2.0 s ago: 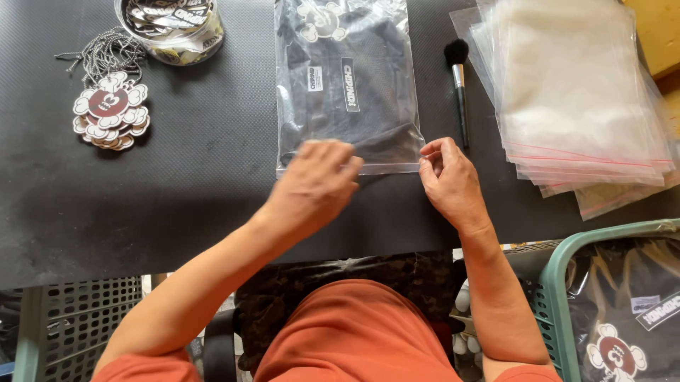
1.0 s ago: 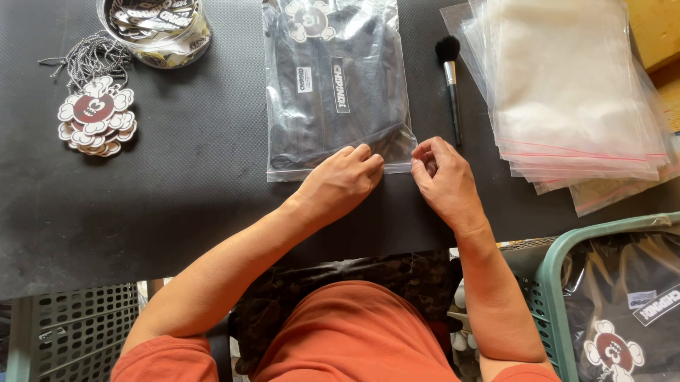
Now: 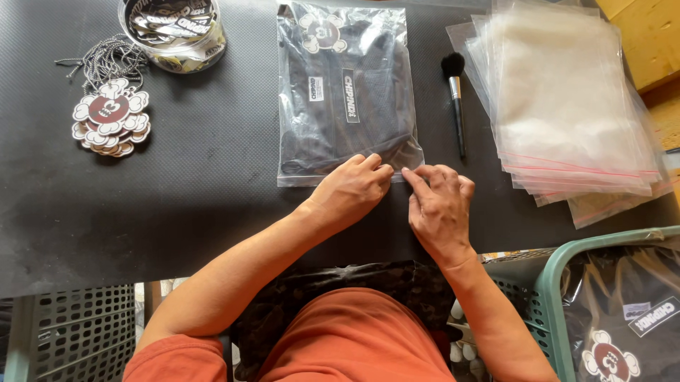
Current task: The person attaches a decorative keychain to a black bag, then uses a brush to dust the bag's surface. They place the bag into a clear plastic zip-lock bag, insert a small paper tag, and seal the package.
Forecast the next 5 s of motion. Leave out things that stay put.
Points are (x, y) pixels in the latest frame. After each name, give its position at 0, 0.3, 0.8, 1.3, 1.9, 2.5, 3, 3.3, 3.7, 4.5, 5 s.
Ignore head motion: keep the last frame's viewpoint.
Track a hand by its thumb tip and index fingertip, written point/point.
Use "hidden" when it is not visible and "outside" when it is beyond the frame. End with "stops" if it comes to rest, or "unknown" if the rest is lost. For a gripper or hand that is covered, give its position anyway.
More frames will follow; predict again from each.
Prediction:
left hand: (380, 182)/(381, 184) (380, 182)/(381, 185) (356, 181)/(357, 181) (354, 183)/(354, 181) (356, 199)/(351, 183) (292, 176)/(278, 159) (284, 179)/(282, 157) (285, 181)/(282, 169) (282, 182)/(281, 181) (322, 195)/(326, 186) (320, 195)/(323, 191)
right hand: (417, 190)/(404, 173) (414, 192)/(402, 170) (415, 195)/(400, 173) (409, 195)/(389, 175) (399, 194)/(382, 176) (388, 196)/(371, 174) (388, 196)/(370, 176) (385, 194)/(366, 174) (383, 195)/(357, 179) stops

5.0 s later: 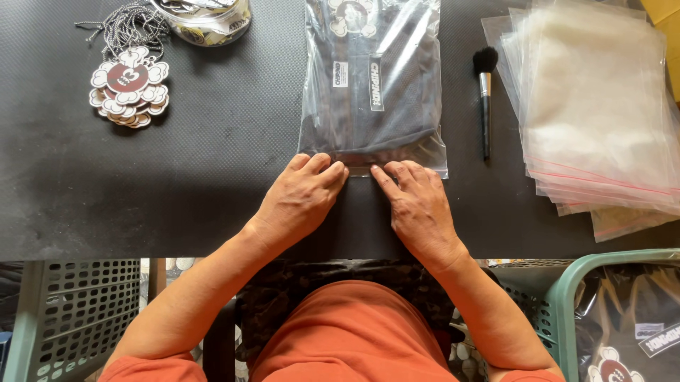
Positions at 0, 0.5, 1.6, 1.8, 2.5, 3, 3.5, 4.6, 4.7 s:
left hand: (337, 184)/(340, 181) (337, 182)/(339, 182) (299, 162)/(298, 135) (297, 161)/(296, 139) (314, 184)/(311, 166) (314, 183)/(310, 166) (322, 183)/(316, 167) (332, 183)/(328, 169) (333, 184)/(329, 168)
right hand: (399, 189)/(374, 169) (385, 189)/(364, 169) (380, 186)/(356, 170) (375, 192)/(354, 169) (376, 189)/(357, 167) (355, 186)/(334, 165) (352, 187)/(333, 166) (377, 187)/(364, 167) (377, 187)/(363, 167)

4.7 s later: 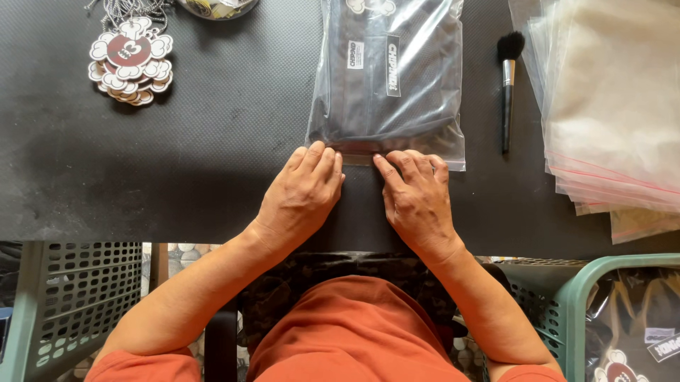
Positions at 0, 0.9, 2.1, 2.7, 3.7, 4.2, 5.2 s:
clear zip-lock bag containing black fabric item and tags: (390, 66) (390, 68) (389, 67) (389, 68) (388, 69) (390, 68) (400, 96)
left hand: (344, 173)/(340, 155) (353, 173)/(347, 159) (340, 176)/(327, 153) (339, 176)/(328, 154) (316, 163)/(310, 141) (310, 148)/(301, 110) (372, 201)/(370, 184)
right hand: (388, 178)/(376, 157) (389, 177)/(380, 157) (388, 176)/(366, 158) (373, 171)/(349, 155) (421, 163)/(416, 134) (463, 154)/(472, 125) (426, 161)/(420, 160)

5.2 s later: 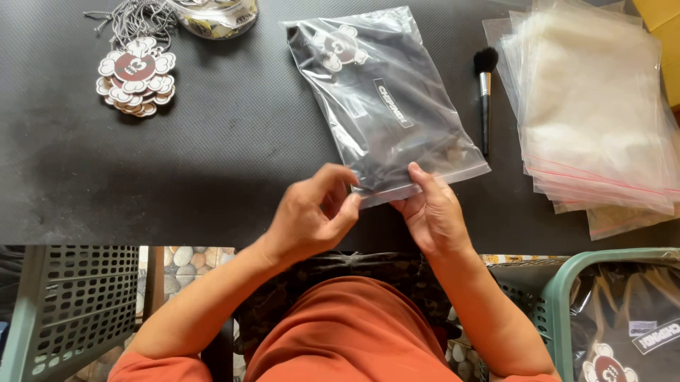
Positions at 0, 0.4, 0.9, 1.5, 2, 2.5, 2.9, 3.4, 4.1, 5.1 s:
clear zip-lock bag containing black fabric item and tags: (385, 104) (402, 94) (359, 139) (341, 141) (349, 147) (348, 152) stops
left hand: (360, 200)/(358, 184) (355, 116)/(373, 104) (429, 213)/(403, 207) (292, 37)/(281, 40) (346, 27)/(332, 12) (376, 40)/(360, 51) (372, 41)/(363, 50) (375, 41)/(367, 48) (382, 42)/(373, 49) (384, 41)/(371, 52)
right hand: (411, 163)/(405, 163) (443, 145)/(456, 136) (437, 109)/(426, 95) (430, 9)/(425, 12) (415, 40)/(409, 39) (411, 53)/(414, 35) (400, 63)/(401, 47) (410, 50)/(408, 50) (421, 49)/(420, 50) (415, 47)/(412, 53)

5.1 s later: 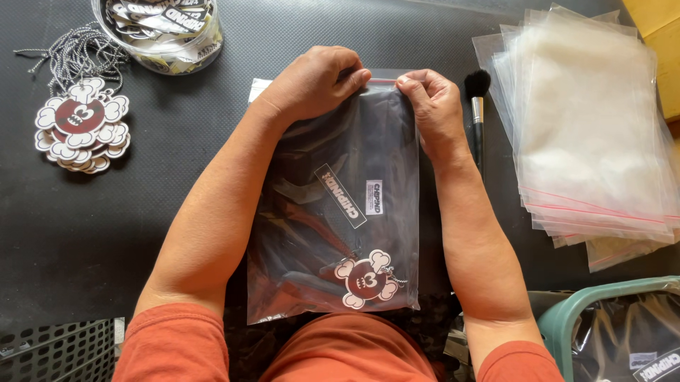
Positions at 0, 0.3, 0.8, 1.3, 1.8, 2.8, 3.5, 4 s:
left hand: (368, 75)/(354, 85) (367, 76)/(354, 86) (366, 78)/(356, 85) (366, 80)/(358, 85) (366, 81)/(360, 85) (340, 79)/(342, 85) (344, 81)/(342, 83) (350, 82)/(343, 87)
right hand: (401, 79)/(399, 84) (400, 79)/(399, 82) (399, 80)/(397, 82) (391, 81)/(394, 84) (386, 84)/(387, 84) stops

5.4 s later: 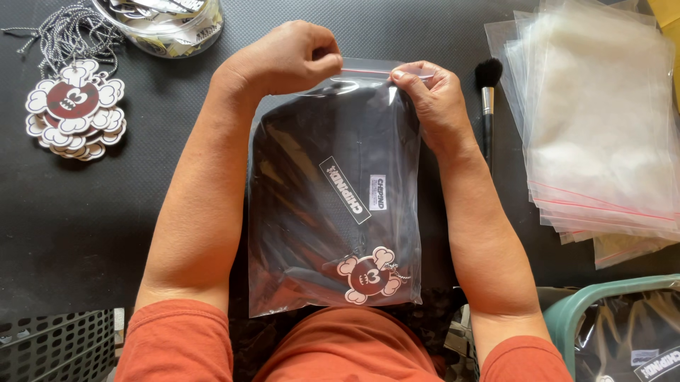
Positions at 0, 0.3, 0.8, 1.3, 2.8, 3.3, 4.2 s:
left hand: (335, 63)/(331, 75) (339, 63)/(331, 73) (344, 61)/(332, 64) (354, 70)/(355, 74) (322, 69)/(324, 73) (315, 72)/(312, 72) (370, 73)/(364, 77)

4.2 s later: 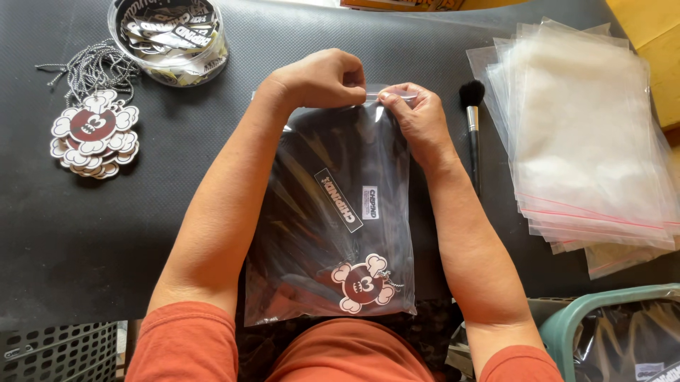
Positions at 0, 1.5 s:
left hand: (358, 95)/(353, 99) (372, 96)/(363, 98)

